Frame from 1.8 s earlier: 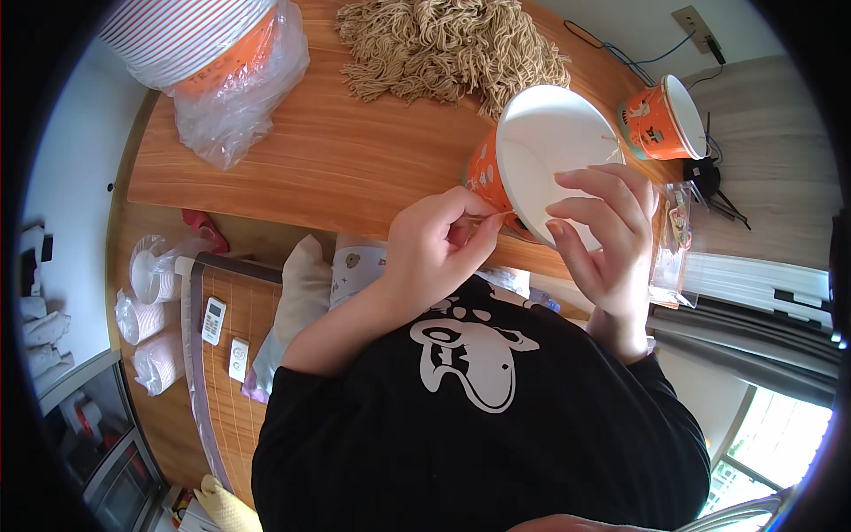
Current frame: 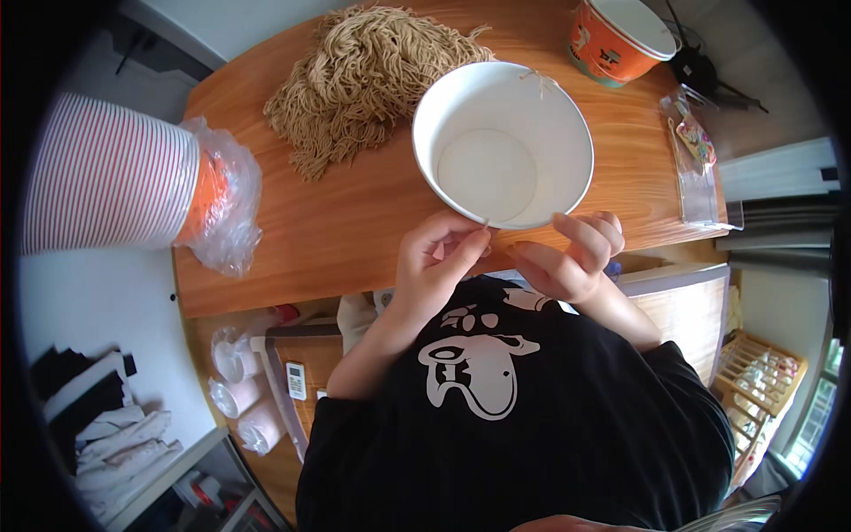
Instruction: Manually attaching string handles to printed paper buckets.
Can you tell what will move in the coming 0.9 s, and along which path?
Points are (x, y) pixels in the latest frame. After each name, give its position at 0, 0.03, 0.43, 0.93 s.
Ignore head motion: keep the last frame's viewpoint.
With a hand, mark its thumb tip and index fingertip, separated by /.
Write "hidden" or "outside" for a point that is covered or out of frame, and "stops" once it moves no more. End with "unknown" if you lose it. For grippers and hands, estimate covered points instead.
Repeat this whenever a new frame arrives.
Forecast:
orange printed paper bucket: (501, 144) (502, 144) (498, 141) (494, 128)
left hand: (483, 240)/(490, 234) (481, 240)/(488, 234) (479, 249)/(482, 242) (485, 268)/(487, 266)
right hand: (510, 247)/(518, 243) (512, 246)/(521, 243) (504, 222)/(518, 224) (511, 212)/(516, 212)

